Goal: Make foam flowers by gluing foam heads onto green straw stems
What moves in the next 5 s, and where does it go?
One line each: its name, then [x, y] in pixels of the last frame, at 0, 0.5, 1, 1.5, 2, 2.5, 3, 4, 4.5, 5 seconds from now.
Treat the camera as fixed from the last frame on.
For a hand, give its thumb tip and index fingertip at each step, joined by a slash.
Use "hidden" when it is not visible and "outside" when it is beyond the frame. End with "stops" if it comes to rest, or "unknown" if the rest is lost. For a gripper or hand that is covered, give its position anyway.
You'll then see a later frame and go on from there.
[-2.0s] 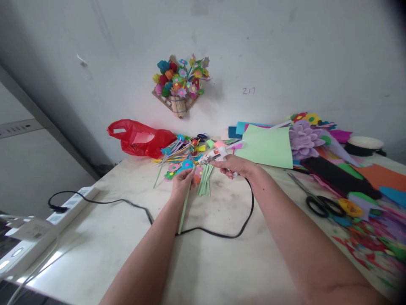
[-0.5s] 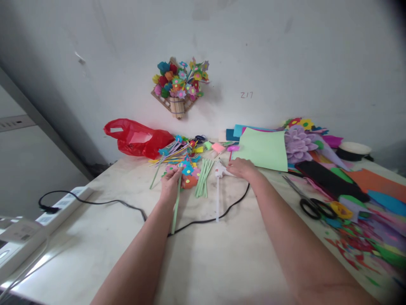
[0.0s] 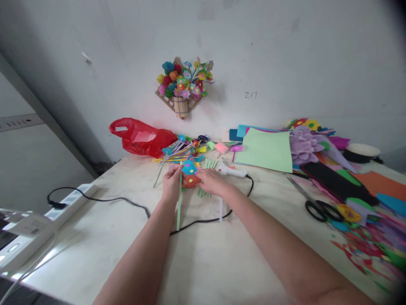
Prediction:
orange foam flower: [192, 180] [190, 180] [196, 169] [202, 164] [202, 162] [201, 164] stops
left hand: [183, 167]/[185, 171] [183, 166]/[185, 172] [187, 168]/[188, 173] [197, 171]/[196, 175] [198, 172]/[197, 176] [198, 173]/[197, 176] [197, 172]/[197, 176] [198, 173]/[199, 173] stops
right hand: [197, 183]/[195, 178] [191, 182]/[193, 184] [201, 167]/[200, 172] [203, 166]/[203, 165] [203, 164]/[200, 162] [202, 167]/[198, 166] [201, 169]/[197, 168] [201, 169]/[194, 168] stops

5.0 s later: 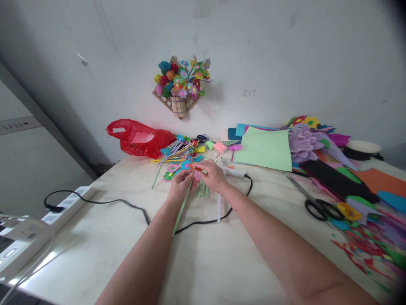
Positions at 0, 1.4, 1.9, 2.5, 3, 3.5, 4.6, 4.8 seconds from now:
green straw stem: [183, 204] [184, 204] [184, 204] [182, 203] [188, 197] [189, 195] [182, 192] [178, 187]
orange foam flower: [196, 168] [194, 168] [195, 169] [195, 166] [200, 160] [202, 163] [185, 157] [171, 157]
left hand: [195, 173]/[195, 173] [197, 172]/[192, 176] [197, 172]/[192, 176] [194, 172]/[193, 176] [197, 177]/[196, 180] [196, 179]/[196, 183] [183, 172]/[183, 174] [176, 168]/[175, 169]
right hand: [201, 172]/[191, 166] [197, 173]/[195, 174] [198, 174]/[194, 174] [199, 171]/[195, 165] [204, 165]/[202, 156] [199, 169]/[197, 161] [214, 155]/[215, 161] [190, 178]/[194, 182]

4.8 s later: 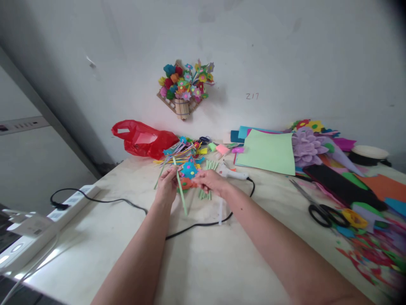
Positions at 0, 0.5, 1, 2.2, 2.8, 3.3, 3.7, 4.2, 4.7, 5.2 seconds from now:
green straw stem: [181, 188] [174, 184] [185, 165] [157, 178] [153, 180] [157, 182] stops
orange foam flower: [174, 158] [167, 156] [186, 141] [156, 159] [143, 168] stops
left hand: [178, 169]/[177, 170] [174, 167]/[173, 169] [187, 172]/[186, 174] [158, 177]/[156, 174] [163, 172]/[161, 171] [184, 177]/[179, 179] [190, 180]/[185, 178] [206, 189]/[201, 186] [200, 188]/[201, 188] [202, 182]/[201, 186]
right hand: [192, 179]/[196, 183] [188, 197]/[190, 202] [191, 187]/[192, 193] [200, 176]/[200, 180] [206, 167]/[205, 175] [210, 166]/[210, 169] [221, 167]/[219, 170] [213, 176]/[211, 178] [212, 177]/[210, 178] [211, 172]/[207, 169]

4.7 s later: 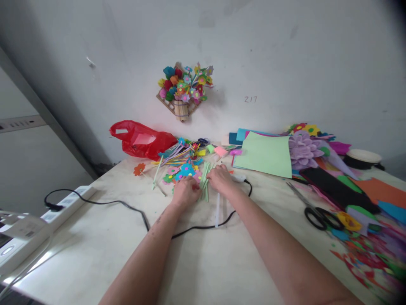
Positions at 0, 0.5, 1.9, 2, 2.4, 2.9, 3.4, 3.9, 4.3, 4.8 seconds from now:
white hot glue gun: [233, 177] [233, 177] [233, 177] [233, 177] [233, 177] [233, 177] [222, 174] [222, 174] [223, 163] [215, 158]
green straw stem: [203, 181] [201, 185] [182, 213] [187, 217] [184, 215] [189, 214] [191, 205] stops
left hand: [198, 190]/[198, 190] [200, 184]/[198, 188] [198, 183]/[199, 187] [199, 183]/[200, 186] [198, 183]/[198, 185] [198, 181]/[197, 186] [194, 177]/[193, 173] stops
right hand: [210, 179]/[208, 180] [209, 174]/[205, 171] [202, 175]/[200, 177] [200, 176]/[198, 178] [200, 176]/[196, 173] [200, 176]/[196, 181] [226, 170]/[227, 166] [227, 180]/[228, 173] [225, 170]/[226, 167] [211, 164]/[215, 171]

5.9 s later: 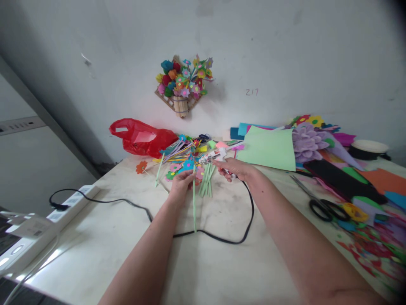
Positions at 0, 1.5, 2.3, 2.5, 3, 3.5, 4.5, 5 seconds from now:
white hot glue gun: [218, 155] [226, 158] [227, 167] [232, 171] stops
pink foam flower: hidden [199, 174] [199, 174] [199, 174] [199, 174] [200, 171] [203, 168] [202, 158]
left hand: [197, 174]/[196, 173] [194, 172]/[194, 173] [190, 170]/[189, 171] [188, 169]/[187, 171] [189, 170]/[188, 172] [189, 170]/[189, 172] [194, 171]/[194, 175] [197, 173]/[196, 176]
right hand: [212, 160]/[220, 170] [223, 165]/[226, 163] [229, 168]/[231, 161] [215, 168]/[214, 167] [196, 185]/[199, 182] [203, 174]/[200, 174] [207, 165]/[204, 163] [208, 162]/[206, 161]

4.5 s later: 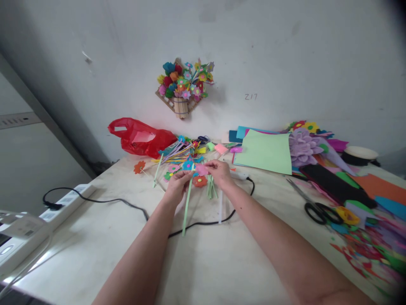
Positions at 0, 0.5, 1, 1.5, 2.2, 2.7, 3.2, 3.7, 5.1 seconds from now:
pink foam flower: [202, 169] [202, 159] [199, 161] [197, 164] [197, 165] [196, 165] [194, 166] stops
right hand: [206, 167]/[203, 164] [207, 163]/[205, 163] [203, 165]/[203, 165] [201, 167]/[200, 167] [200, 167]/[195, 166] [200, 167]/[194, 166] [200, 168]/[193, 168] [202, 170]/[194, 161] [200, 170]/[192, 169]

